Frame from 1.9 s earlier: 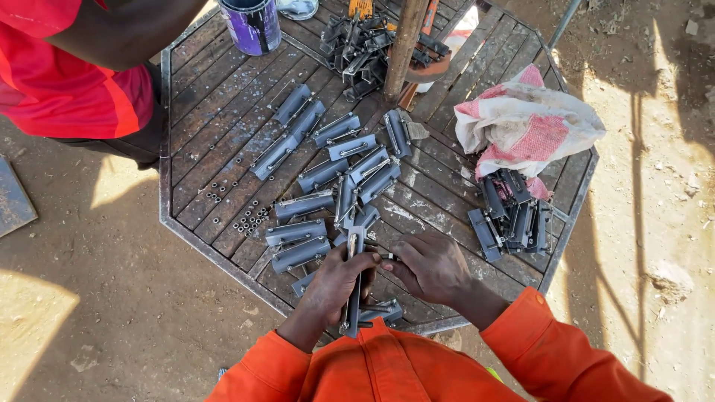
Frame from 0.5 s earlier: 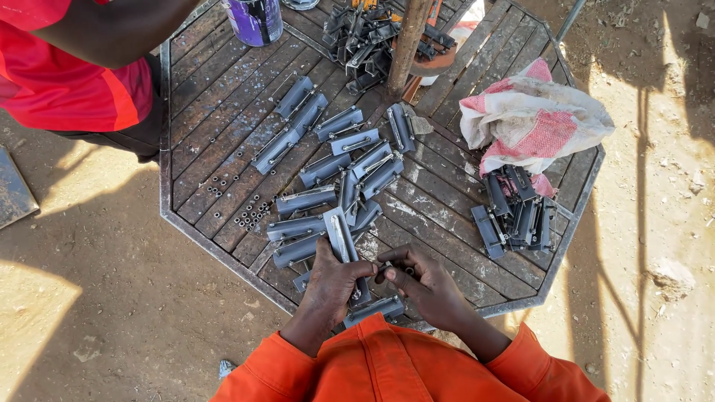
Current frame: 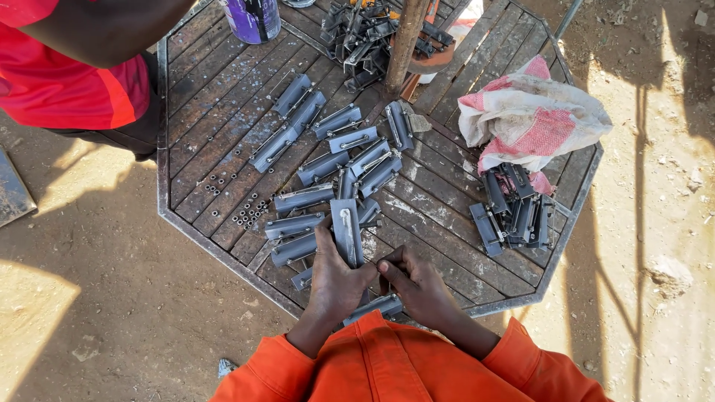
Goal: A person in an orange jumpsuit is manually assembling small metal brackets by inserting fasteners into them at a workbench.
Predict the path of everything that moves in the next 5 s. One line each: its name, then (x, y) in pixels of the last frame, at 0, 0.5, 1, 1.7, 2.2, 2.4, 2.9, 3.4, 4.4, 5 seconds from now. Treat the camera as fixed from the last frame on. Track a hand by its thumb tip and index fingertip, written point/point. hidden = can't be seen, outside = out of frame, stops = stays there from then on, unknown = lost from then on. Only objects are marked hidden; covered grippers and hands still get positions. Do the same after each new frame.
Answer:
gray metal bracket with bolts: (347, 237) (338, 254) (343, 239) (346, 237) (341, 237) (351, 240) (348, 238) (346, 234) (344, 237) (343, 274)
left hand: (377, 261)/(344, 219) (367, 270)/(340, 252) (368, 269)/(342, 231) (374, 262)/(342, 216) (369, 262)/(340, 223) (372, 266)/(348, 225) (370, 266)/(344, 224) (374, 260)/(349, 231) (381, 255)/(342, 227) (332, 233)/(355, 249)
right hand: (380, 263)/(385, 275) (382, 280)/(375, 263) (385, 268)/(391, 288) (389, 271)/(390, 269) (383, 266)/(386, 267) (384, 255)/(396, 285) (382, 252)/(399, 288) (384, 258)/(398, 285) (382, 254)/(389, 286) (406, 254)/(392, 246)

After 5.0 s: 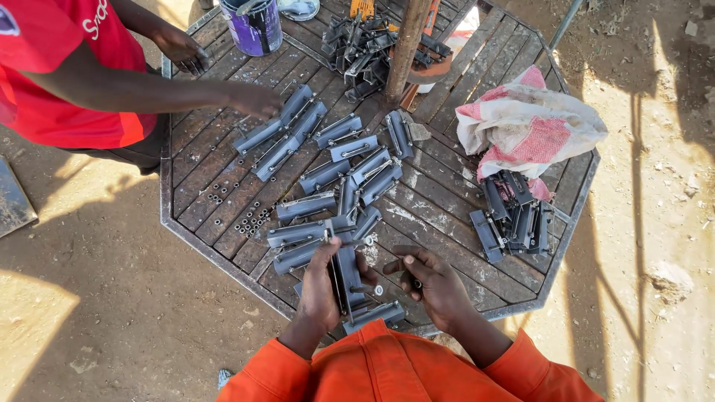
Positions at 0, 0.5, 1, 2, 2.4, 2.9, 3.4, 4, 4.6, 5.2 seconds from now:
gray metal bracket with bolts: (346, 279) (363, 287) (371, 284) (372, 276) (371, 275) (371, 276) (374, 278) (348, 272) (349, 253) (351, 254)
left hand: (335, 238)/(358, 254) (357, 247)/(384, 268) (375, 250)/(387, 269) (379, 250)/(386, 254) (377, 247)/(382, 257) (379, 247)/(380, 256) (385, 256)/(389, 253) (327, 237)/(345, 244) (329, 222)/(339, 218) (337, 224)/(351, 238)
right hand: (408, 259)/(394, 251) (413, 257)/(399, 248) (395, 266)/(386, 252) (399, 251)/(392, 269) (394, 243)/(392, 278) (394, 254)/(382, 269) (399, 245)/(392, 278) (400, 264)/(385, 257) (389, 278)/(376, 273) (381, 289)/(383, 303)

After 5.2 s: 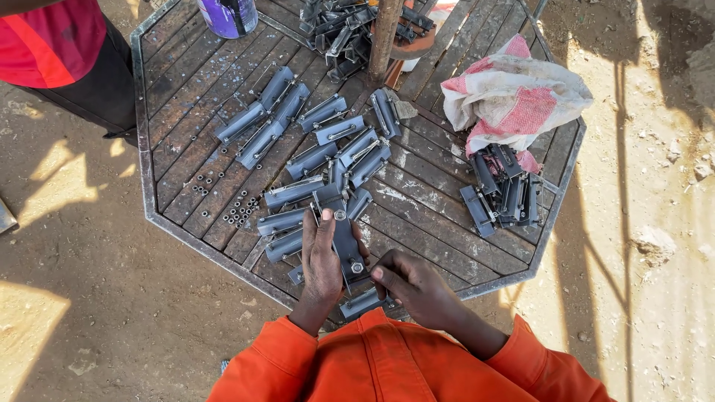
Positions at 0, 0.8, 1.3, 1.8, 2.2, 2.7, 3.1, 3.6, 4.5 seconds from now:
gray metal bracket with bolts: (343, 238) (352, 241) (357, 245) (379, 247) (396, 248) (435, 252) (456, 239) (497, 195) (497, 190)
gray metal bracket with bolts: (363, 303) (363, 303) (363, 303) (363, 303) (363, 303) (363, 303) (363, 303) (363, 303) (378, 303)
left hand: (326, 209)/(341, 222) (340, 217)/(349, 214) (343, 219)/(356, 224) (363, 224)/(375, 214) (382, 225)/(395, 216) (417, 216)/(419, 212) (458, 216)/(432, 219) (453, 249)/(453, 252) (388, 322)/(379, 285)
right hand: (374, 270)/(378, 284) (377, 272)/(388, 282) (382, 274)/(399, 292) (414, 262)/(413, 294) (436, 268)/(432, 290) (458, 292)/(451, 270) (469, 265)/(474, 270) (510, 203)/(510, 210) (474, 229)/(474, 233)

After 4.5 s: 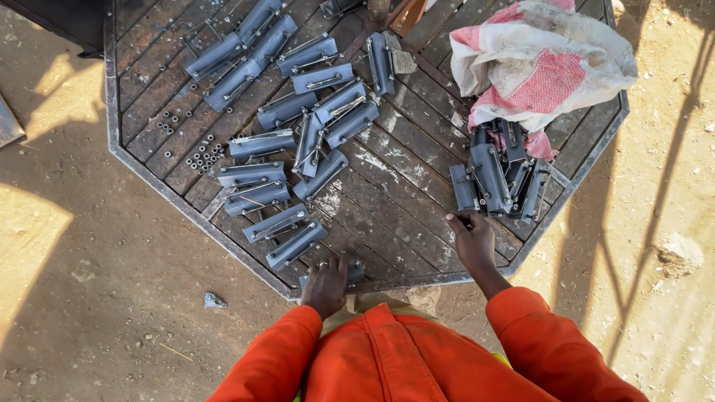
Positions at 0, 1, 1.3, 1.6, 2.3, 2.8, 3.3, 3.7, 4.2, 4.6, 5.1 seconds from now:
gray metal bracket with bolts: (333, 275) (250, 266) (215, 287) (190, 310) (102, 269) (83, 228) (90, 226) (86, 237) (131, 234) (157, 233) (207, 244)
handful of small steel nuts: (207, 154) (207, 154) (207, 154) (207, 154) hidden hidden hidden hidden (235, 184) (250, 195) (298, 217)
left hand: (345, 293)/(343, 255) (281, 272)/(258, 249) (241, 290)/(230, 255) (216, 308)/(219, 273) (136, 270)/(159, 234) (109, 228)/(130, 198) (123, 227)/(145, 192) (115, 238)/(141, 204) (151, 221)/(164, 216) (181, 212)/(194, 207) (234, 212)/(244, 224)
right hand: (452, 215)/(452, 218) (324, 228)/(319, 231) (261, 211)/(262, 213) (218, 163)/(210, 169) (143, 148)/(160, 131) (199, 156)/(194, 148) (174, 160)/(197, 165) (178, 122)/(199, 144) (225, 171)/(221, 175) (244, 194)/(232, 183) (272, 222)/(273, 212)

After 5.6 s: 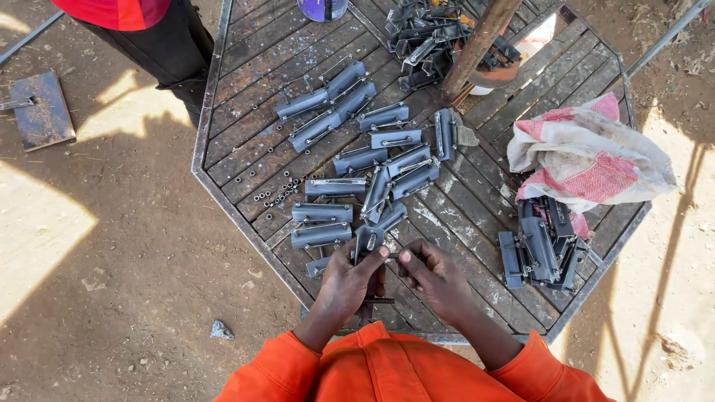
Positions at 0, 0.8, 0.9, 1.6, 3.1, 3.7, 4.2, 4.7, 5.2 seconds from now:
gray metal bracket with bolts: (369, 271) (379, 269) (380, 268) (373, 275) (379, 290) (378, 293) (380, 296) (377, 300) (359, 294)
left hand: (387, 247)/(383, 259) (399, 259)/(392, 260) (400, 261)/(393, 262) (393, 255)/(391, 253) (400, 266)/(398, 279) (402, 266)/(400, 280) (402, 274)/(404, 287) (400, 266)/(406, 273) (361, 257)/(373, 267)
right hand: (403, 254)/(398, 259) (404, 245)/(422, 286) (404, 246)/(418, 286) (408, 264)/(402, 261) (419, 264)/(401, 295) (411, 281)/(409, 280) (414, 274)/(409, 292) (411, 292)/(404, 280) (417, 290)/(402, 293)

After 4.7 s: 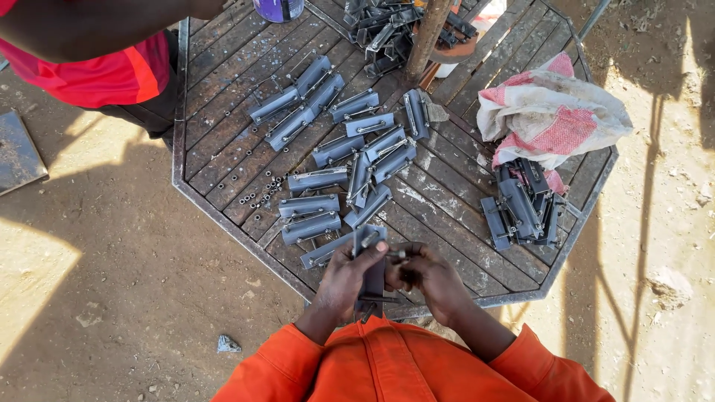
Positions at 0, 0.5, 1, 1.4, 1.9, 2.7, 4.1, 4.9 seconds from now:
gray metal bracket with bolts: (371, 270) (354, 269) (358, 277) (356, 280) (357, 283) (358, 274) (359, 241) (360, 243)
handful of small steel nuts: hidden hidden hidden (414, 293) (411, 315) hidden hidden hidden
left hand: (388, 234)/(395, 241) (350, 233)/(364, 241) (351, 242)/(365, 249) (355, 245)/(365, 255) (355, 247)/(362, 258) (366, 239)/(371, 245) (360, 211)/(370, 216) (364, 213)/(376, 214)
right hand: (404, 262)/(395, 253) (409, 259)/(395, 265) (403, 280)/(390, 272) (398, 287)/(390, 285) (400, 297)/(392, 295) (395, 267)/(401, 312) (393, 250)/(397, 274) (394, 238)/(401, 279)

